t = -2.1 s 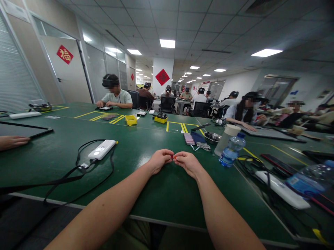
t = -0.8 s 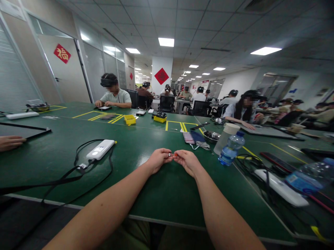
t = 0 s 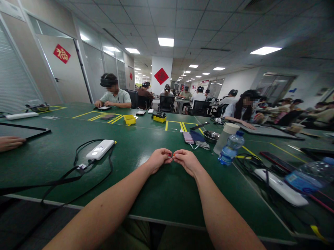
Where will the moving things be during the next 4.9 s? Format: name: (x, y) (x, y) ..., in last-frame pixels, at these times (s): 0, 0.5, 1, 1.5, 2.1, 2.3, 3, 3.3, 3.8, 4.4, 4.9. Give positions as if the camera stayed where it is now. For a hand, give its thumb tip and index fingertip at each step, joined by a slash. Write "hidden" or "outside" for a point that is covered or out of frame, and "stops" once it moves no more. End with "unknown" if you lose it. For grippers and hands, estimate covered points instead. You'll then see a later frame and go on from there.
small red piece: (171, 158) hidden hidden hidden (175, 154) (172, 164) (174, 159) (175, 156) (177, 152) stops
right hand: (175, 156)/(176, 154) (176, 156)/(176, 153) (176, 156)/(176, 154) (176, 155)/(177, 153) (176, 158)/(174, 151) (175, 157)/(174, 152) (184, 168)/(183, 165) (178, 160)/(175, 157) (177, 155)/(173, 148) (177, 155)/(172, 147) (175, 156)/(174, 153)

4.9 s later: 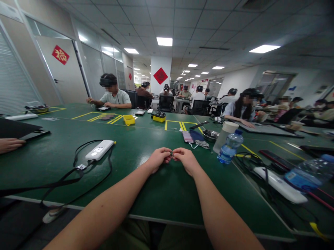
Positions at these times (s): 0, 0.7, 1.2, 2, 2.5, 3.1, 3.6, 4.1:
left hand: (171, 155)/(173, 153) (169, 153)/(170, 150) (171, 154)/(171, 149) (172, 155)/(172, 153) (172, 154)/(172, 153) (170, 160)/(170, 154) (167, 147)/(171, 150) (174, 155)/(174, 155)
right hand: (174, 155)/(173, 153) (176, 153)/(176, 151) (175, 154)/(176, 150) (174, 156)/(173, 153) (174, 156)/(171, 150) (171, 163)/(166, 154) (175, 155)/(171, 149) (173, 158)/(167, 152)

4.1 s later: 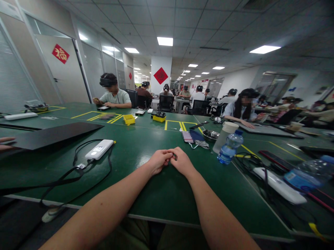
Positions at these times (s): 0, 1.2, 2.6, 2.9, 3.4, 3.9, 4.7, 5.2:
left hand: (174, 155)/(175, 155) (168, 157)/(166, 155) (163, 142)/(169, 144) (165, 159)/(170, 150) (165, 160)/(172, 157) (169, 164)/(169, 163) (180, 174)/(183, 175) (169, 155)/(170, 153)
right hand: (173, 158)/(167, 152) (174, 155)/(172, 152) (175, 154)/(173, 156) (175, 159)/(171, 155) (172, 166)/(170, 164) (173, 159)/(172, 156) (181, 155)/(178, 151) (176, 156)/(174, 152)

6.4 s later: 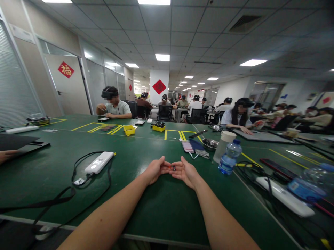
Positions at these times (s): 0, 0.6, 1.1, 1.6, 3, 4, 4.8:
left hand: (165, 157)/(170, 165) (170, 163)/(171, 166) (164, 156)/(170, 165) (171, 170)/(171, 168) (171, 166)/(172, 167) (170, 170)/(170, 167) (168, 163)/(171, 166)
right hand: (181, 158)/(173, 165) (175, 164)/(173, 166) (179, 161)/(175, 165) (173, 171)/(173, 166) (175, 166)/(174, 165) (175, 168)/(174, 165) (177, 165)/(175, 164)

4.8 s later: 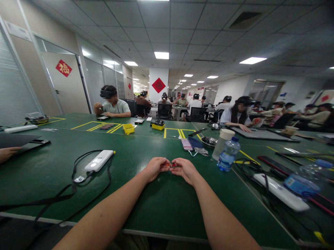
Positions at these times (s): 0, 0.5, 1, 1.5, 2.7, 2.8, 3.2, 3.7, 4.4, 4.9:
right hand: (176, 163)/(174, 162) (174, 166)/(173, 162) (173, 166)/(173, 163) (174, 163)/(173, 162) (174, 166)/(173, 162) (173, 166)/(173, 162) (177, 158)/(173, 161) (174, 165)/(173, 162) (178, 156)/(174, 161) (174, 161)/(173, 162)

